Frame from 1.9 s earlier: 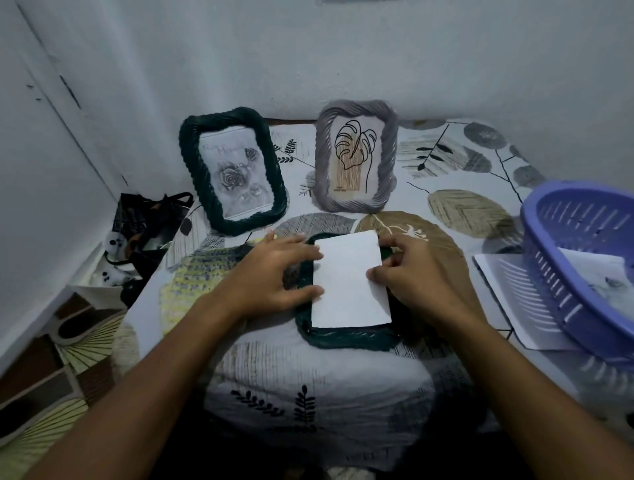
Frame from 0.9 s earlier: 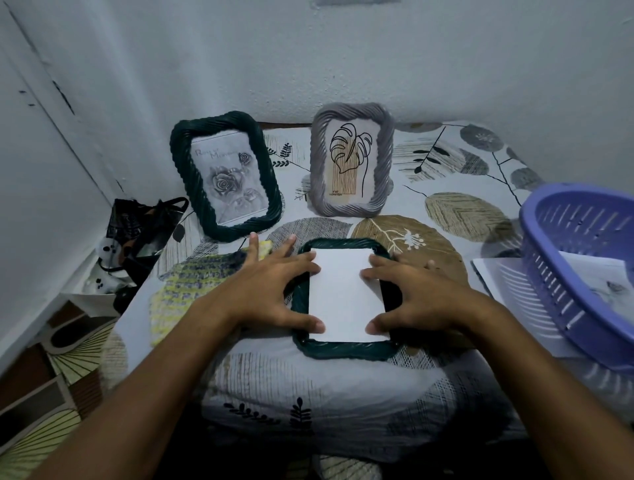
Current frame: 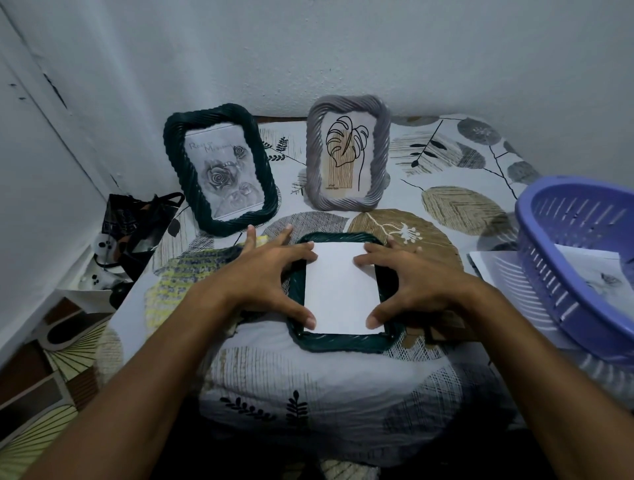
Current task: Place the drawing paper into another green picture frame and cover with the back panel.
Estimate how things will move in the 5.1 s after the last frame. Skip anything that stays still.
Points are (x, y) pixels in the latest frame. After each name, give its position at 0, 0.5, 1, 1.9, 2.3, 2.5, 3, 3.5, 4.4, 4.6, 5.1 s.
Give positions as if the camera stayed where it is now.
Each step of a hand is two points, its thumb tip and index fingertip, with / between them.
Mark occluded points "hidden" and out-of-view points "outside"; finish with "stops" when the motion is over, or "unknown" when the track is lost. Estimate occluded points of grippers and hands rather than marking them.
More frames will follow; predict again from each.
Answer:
white drawing paper: (343, 287) (343, 288) (344, 288) (356, 291) (347, 322) stops
brown cardboard back panel: (441, 325) (441, 325) (441, 325) (443, 291) (446, 278) (451, 261) (439, 237) (375, 246) (347, 275) stops
left hand: (317, 328)/(320, 254) (317, 329)/(321, 255) (320, 322)/(322, 250) (368, 330)/(361, 282) (383, 297)/(377, 255) (392, 254)/(383, 227) (392, 260)/(394, 235) (343, 251)/(350, 241) (311, 278)/(309, 265) stops
right hand: (366, 323)/(351, 255) (369, 326)/(350, 257) (367, 319)/(353, 253) (407, 285)/(434, 269) (423, 264)/(440, 268) (437, 243)/(452, 239) (418, 225)/(430, 213) (378, 246)/(391, 211) (354, 264)/(371, 245) stops

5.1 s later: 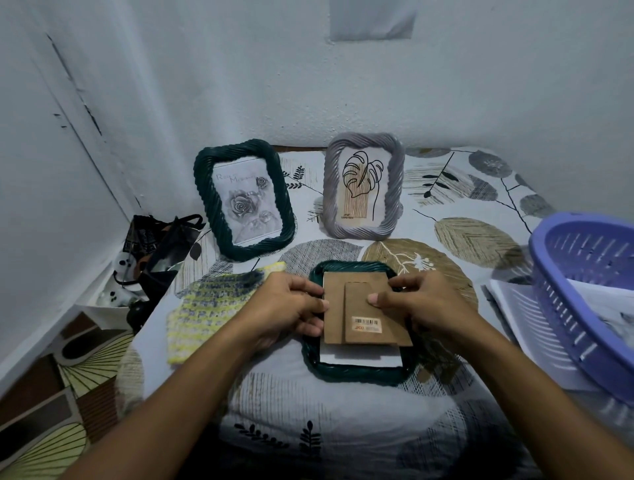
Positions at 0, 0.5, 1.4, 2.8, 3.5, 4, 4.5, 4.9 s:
brown cardboard back panel: (365, 308) (364, 308) (358, 319) stops
left hand: (327, 306)/(324, 295) (326, 308)/(325, 295) (322, 313)/(323, 299) (316, 377)/(323, 337) (315, 377)/(323, 337) (316, 377)/(323, 337) (317, 374)/(322, 331) (327, 371)/(323, 309)
right hand: (368, 296)/(383, 279) (367, 295)/(384, 276) (357, 310)/(381, 311) (355, 346)/(346, 304) (386, 366)/(358, 292) (381, 361)/(363, 301) (406, 330)/(384, 293) (419, 334)/(399, 298)

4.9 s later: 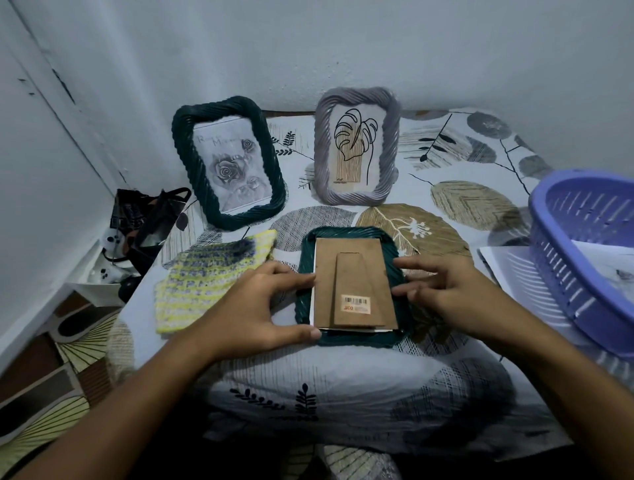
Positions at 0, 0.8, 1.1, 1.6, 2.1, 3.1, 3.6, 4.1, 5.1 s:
left hand: (320, 334)/(316, 275) (324, 346)/(320, 277) (324, 339)/(319, 277) (323, 338)/(320, 281) (314, 358)/(319, 308) (313, 356)/(325, 303) stops
right hand: (414, 297)/(394, 262) (402, 290)/(390, 262) (399, 286)/(393, 267) (389, 287)/(389, 264) (389, 285)/(386, 267) (382, 287)/(381, 266) (383, 286)/(379, 265) (382, 280)/(378, 259) (387, 277)/(379, 250)

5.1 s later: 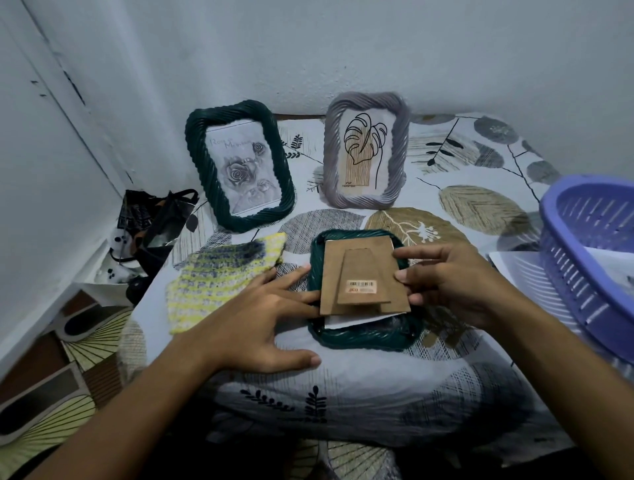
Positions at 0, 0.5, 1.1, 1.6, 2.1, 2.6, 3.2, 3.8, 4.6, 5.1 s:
left hand: (324, 356)/(337, 305) (324, 355)/(333, 306) (325, 354)/(338, 305) (325, 354)/(334, 305) (322, 354)/(332, 309) (334, 349)/(336, 295) (338, 341)/(335, 290) (338, 346)/(339, 286) stops
right hand: (397, 281)/(390, 254) (397, 289)/(391, 261) (391, 287)/(387, 263) (343, 347)/(334, 275) (340, 334)/(335, 270) (345, 337)/(338, 278) (411, 299)/(382, 281) (409, 302)/(381, 284) (410, 296)/(384, 286) (406, 292)/(383, 283)

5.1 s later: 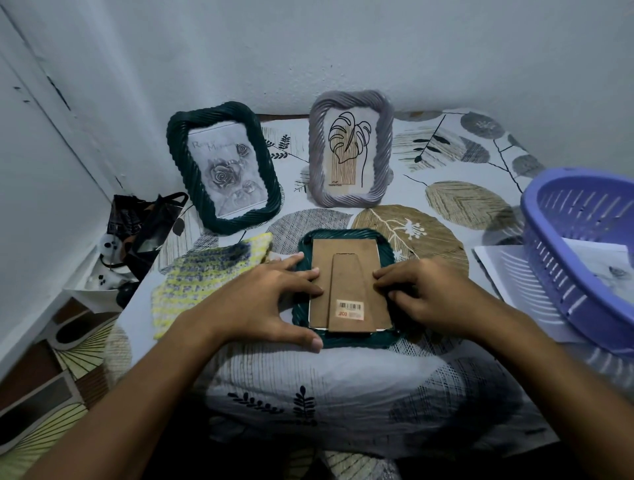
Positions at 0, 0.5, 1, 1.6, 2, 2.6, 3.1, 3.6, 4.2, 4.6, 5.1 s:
left hand: (323, 349)/(328, 283) (332, 322)/(330, 239) (323, 320)/(333, 236) (322, 321)/(328, 239) (321, 318)/(328, 240) (310, 240)/(316, 227) (304, 240)/(312, 232) (306, 242)/(315, 234) (307, 242)/(315, 234) (315, 242)/(316, 236) (310, 239)/(313, 234)
right hand: (391, 289)/(369, 281) (373, 269)/(371, 232) (364, 276)/(367, 233) (365, 276)/(368, 234) (365, 276)/(368, 234) (388, 236)/(378, 223) (381, 240)/(372, 230) stops

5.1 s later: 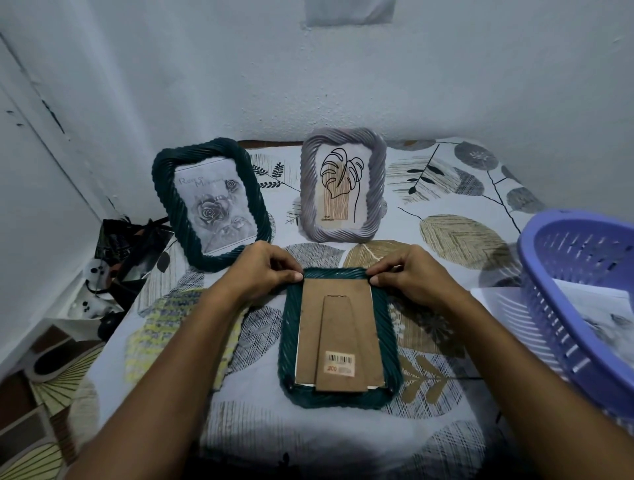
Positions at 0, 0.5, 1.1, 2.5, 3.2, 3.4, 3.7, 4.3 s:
left hand: (300, 277)/(303, 274) (305, 277)/(303, 274) (307, 276)/(306, 273) (313, 398)/(288, 366) (314, 402)/(298, 367) (314, 405)/(300, 370) (314, 405)/(300, 374) (313, 404)/(296, 366)
right hand: (370, 278)/(365, 272) (369, 277)/(366, 271) (373, 272)/(365, 265) (368, 397)/(388, 365) (370, 398)/(382, 366) (370, 400)/(380, 367) (371, 401)/(377, 372) (372, 401)/(384, 356)

